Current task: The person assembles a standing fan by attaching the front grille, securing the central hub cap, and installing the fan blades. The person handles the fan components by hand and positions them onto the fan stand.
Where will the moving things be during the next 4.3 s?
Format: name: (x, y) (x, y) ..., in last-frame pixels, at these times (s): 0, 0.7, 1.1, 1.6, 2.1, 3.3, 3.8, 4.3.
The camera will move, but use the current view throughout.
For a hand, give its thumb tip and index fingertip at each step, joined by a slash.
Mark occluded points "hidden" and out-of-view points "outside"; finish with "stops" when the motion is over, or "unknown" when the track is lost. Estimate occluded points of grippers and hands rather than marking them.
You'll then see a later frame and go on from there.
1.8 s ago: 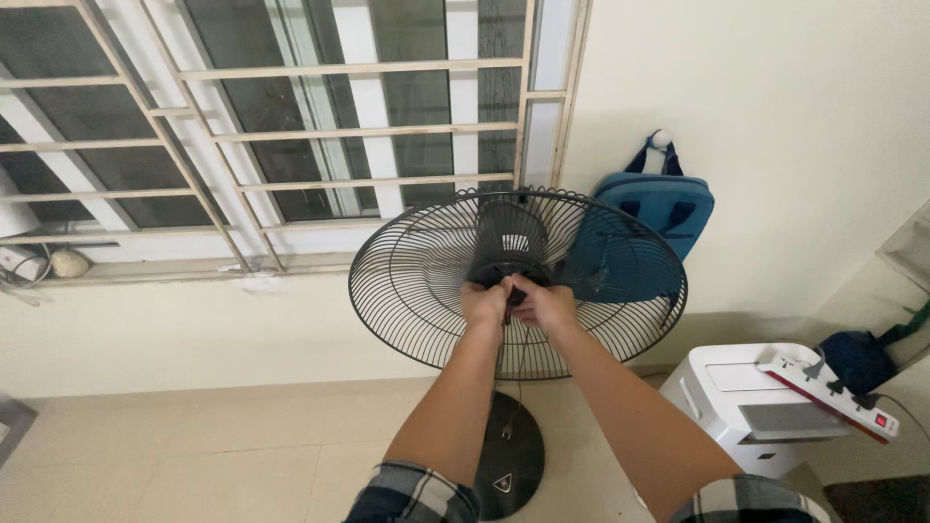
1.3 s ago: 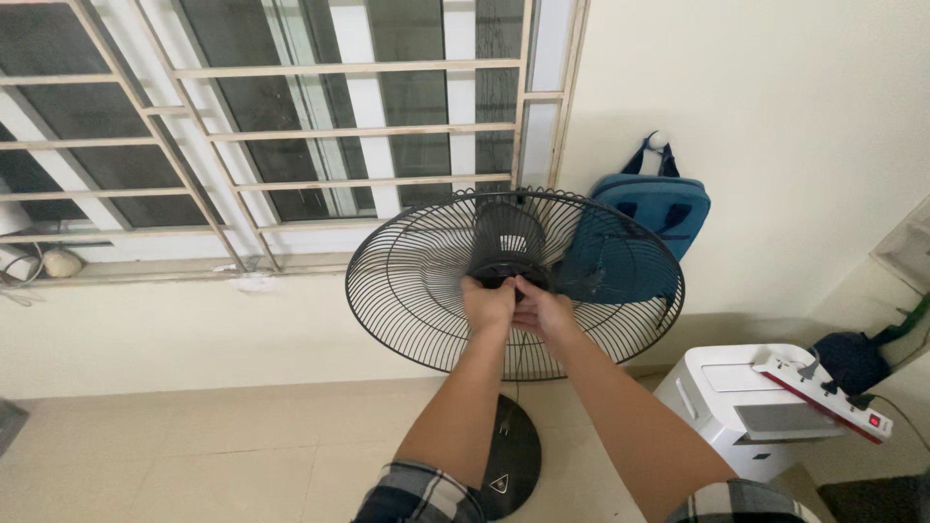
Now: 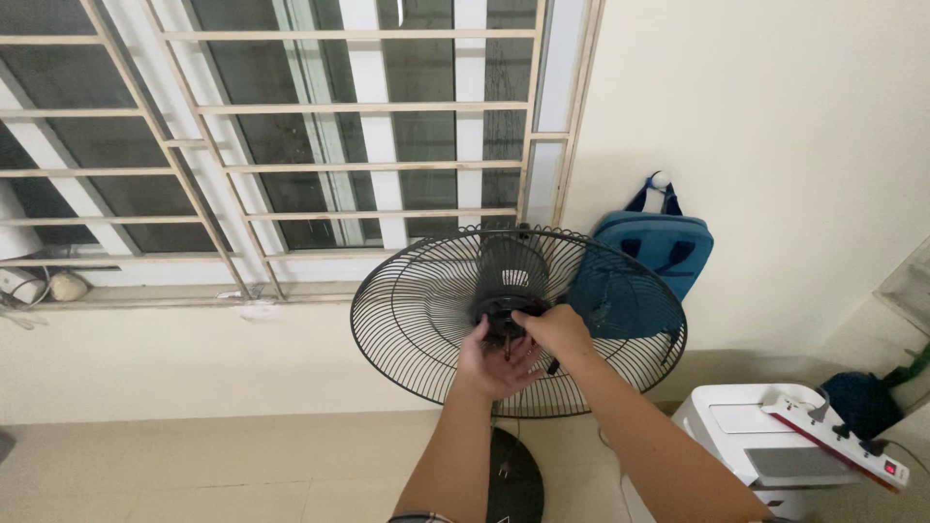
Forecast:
left hand: (483, 316)/(522, 332) (483, 316)/(517, 335) (485, 314)/(517, 331) (492, 310)/(513, 329) (491, 309)/(513, 331) (493, 319)/(518, 327) (499, 319)/(508, 319) (500, 307)/(510, 314)
right hand: (518, 317)/(539, 335) (522, 315)/(526, 332) (527, 318)/(522, 342) (532, 319)/(514, 344) (531, 321)/(521, 341) (495, 315)/(529, 340) (499, 308)/(528, 335) (507, 303)/(529, 346)

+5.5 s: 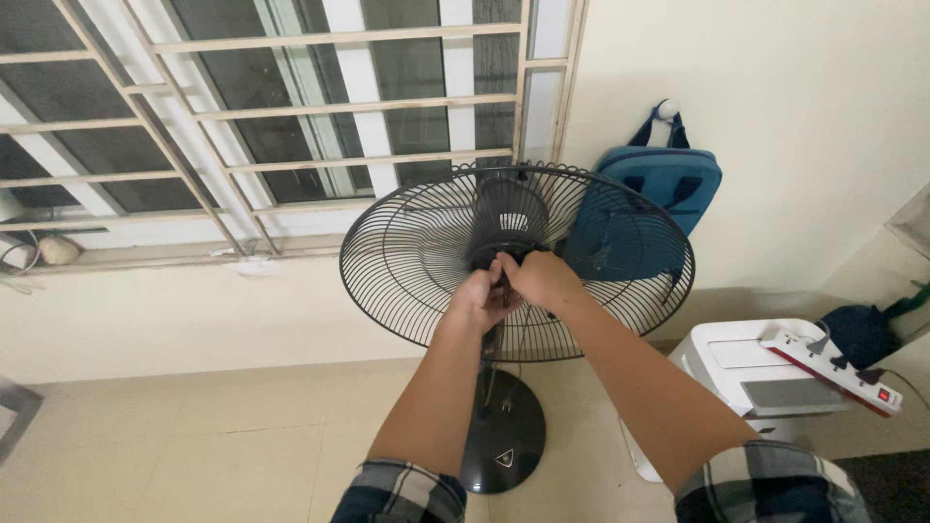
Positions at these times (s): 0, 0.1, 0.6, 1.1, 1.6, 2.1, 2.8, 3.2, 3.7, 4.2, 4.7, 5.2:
left hand: (497, 260)/(508, 270) (498, 259)/(509, 269) (498, 258)/(506, 270) (480, 254)/(492, 270) (457, 258)/(466, 278) (445, 256)/(464, 279) (430, 270)/(455, 288) (462, 284)/(481, 296) (565, 327)/(563, 334) (801, 413)/(761, 408) outside outside
right hand: (500, 256)/(526, 280) (500, 256)/(517, 275) (502, 252)/(524, 290) (517, 251)/(519, 286) (584, 266)/(559, 290) (697, 290)/(618, 291) (693, 311)/(621, 304) (731, 333)/(652, 318) (901, 406)/(771, 370) outside outside outside

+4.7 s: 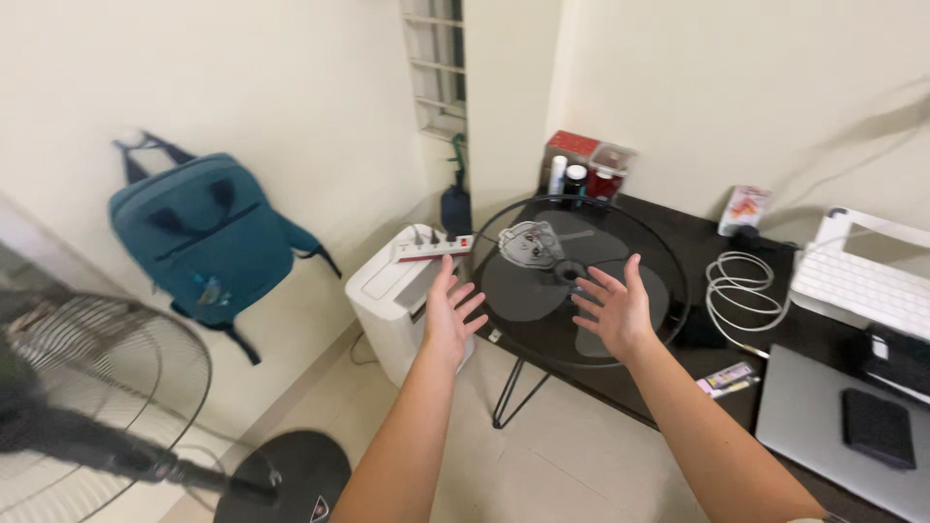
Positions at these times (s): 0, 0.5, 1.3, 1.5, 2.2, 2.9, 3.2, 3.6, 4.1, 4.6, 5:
left hand: (445, 264)/(452, 277) (515, 242)/(512, 264) (552, 239)/(541, 261) (555, 232)/(544, 254) (542, 255)/(528, 278) (520, 275)/(494, 297) (515, 276)/(483, 298) (516, 284)/(485, 307) (525, 289)/(491, 306) (526, 283)/(487, 289) (512, 256)/(497, 256)
right hand: (639, 256)/(589, 270) (687, 287)/(649, 300) (657, 294)/(649, 317) (655, 296)/(645, 319) (627, 313)/(638, 343) (633, 310)/(647, 347) (633, 308)/(649, 346) (604, 323)/(606, 346) (560, 331)/(556, 333) (574, 318)/(568, 317) (584, 303)/(572, 301)

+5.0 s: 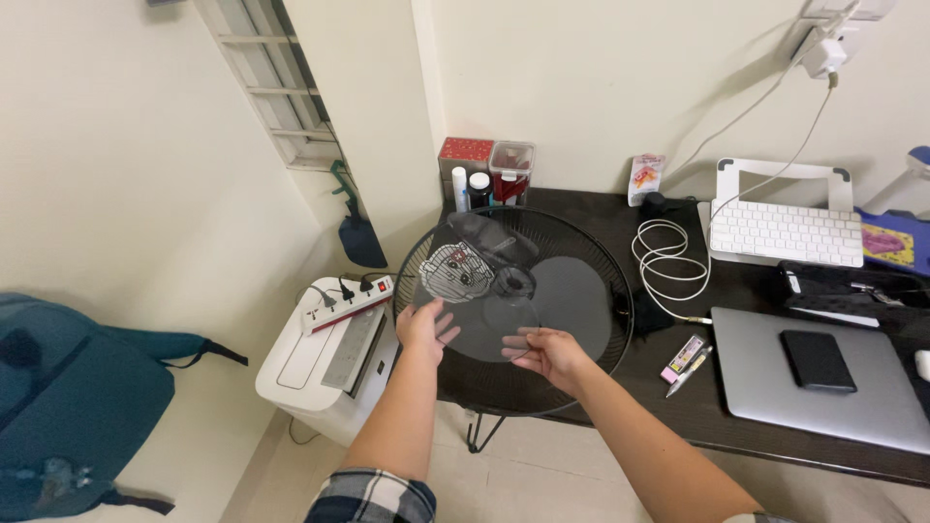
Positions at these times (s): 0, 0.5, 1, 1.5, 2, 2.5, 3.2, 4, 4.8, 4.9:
translucent three-blade fan propeller: (513, 283) (507, 265) (466, 257) (392, 308) (322, 364) (223, 472) outside outside outside outside
left hand: (438, 301)/(421, 301) (421, 297)/(415, 285) (367, 309)/(361, 294) (282, 395)/(277, 374) (205, 486)/(199, 457) outside outside outside outside outside
right hand: (532, 334)/(518, 331) (529, 329)/(512, 322) (557, 298)/(537, 333) (534, 292)/(511, 302) (468, 323)/(450, 303) (405, 368)/(385, 345) (299, 479)/(282, 447) outside outside outside

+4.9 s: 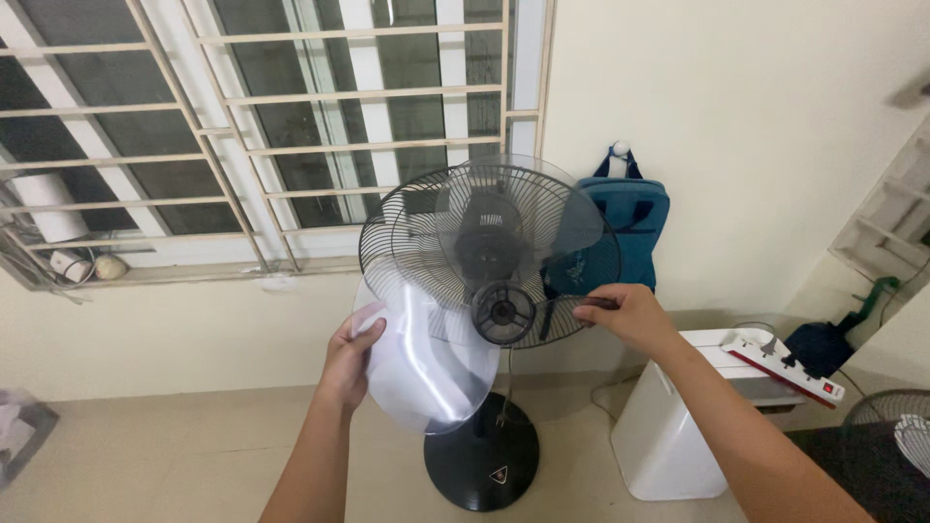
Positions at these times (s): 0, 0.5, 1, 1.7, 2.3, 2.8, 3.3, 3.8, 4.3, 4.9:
translucent three-blade fan propeller: (503, 311) (503, 315) (498, 304) (501, 292) (497, 294) (478, 287) (476, 295) (480, 288) (480, 291) (451, 314)
left hand: (382, 322)/(382, 304) (430, 319)/(375, 298) (517, 317)/(446, 281) (523, 315)/(492, 267) (518, 310)/(479, 276) (499, 299)/(450, 278) (499, 310)/(456, 286) (503, 303)/(458, 279) (503, 302)/(459, 280) (450, 329)/(430, 305)
right hand: (579, 312)/(582, 312) (576, 313)/(581, 307) (565, 306)/(571, 300) (562, 298)/(571, 292) (566, 295)/(568, 288) (560, 283)/(561, 276) (616, 225)/(639, 210) (606, 243)/(618, 216) (606, 241)/(607, 227) (584, 252)/(584, 235)

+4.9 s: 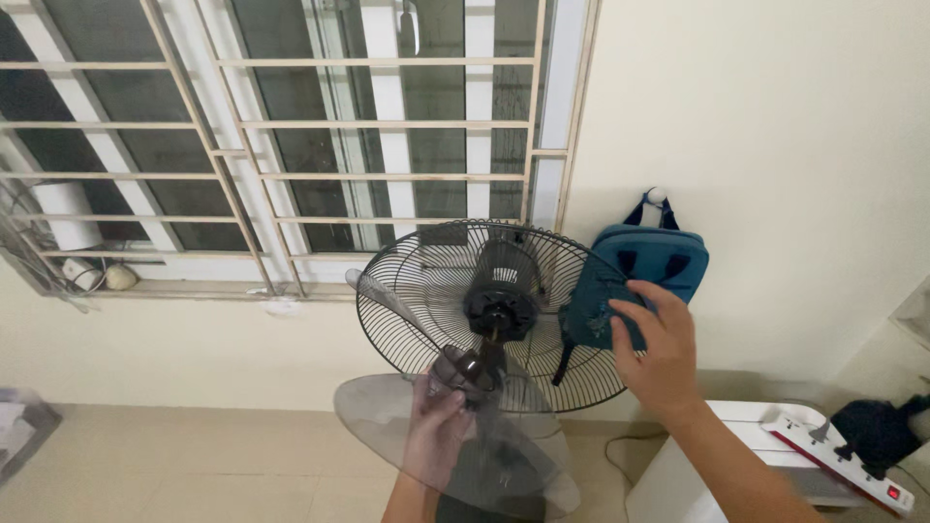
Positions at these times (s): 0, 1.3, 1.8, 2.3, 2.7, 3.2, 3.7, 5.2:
translucent three-blade fan propeller: (462, 375) (470, 388) (479, 386) (483, 401) (486, 404) (482, 400) (486, 394) (457, 398)
left hand: (459, 394)/(440, 360) (451, 408)/(460, 365) (446, 407)/(474, 366) (445, 416)/(490, 376) (448, 420)/(496, 376) (446, 406)/(499, 375) (448, 400)/(492, 374) (418, 406)/(458, 391)
right hand: (617, 322)/(618, 304) (631, 292)/(640, 269) (610, 326)/(612, 309) (589, 364)/(587, 344) (577, 367)/(577, 363) (573, 363)/(600, 383) (574, 365)/(588, 380) (610, 422)/(608, 390)

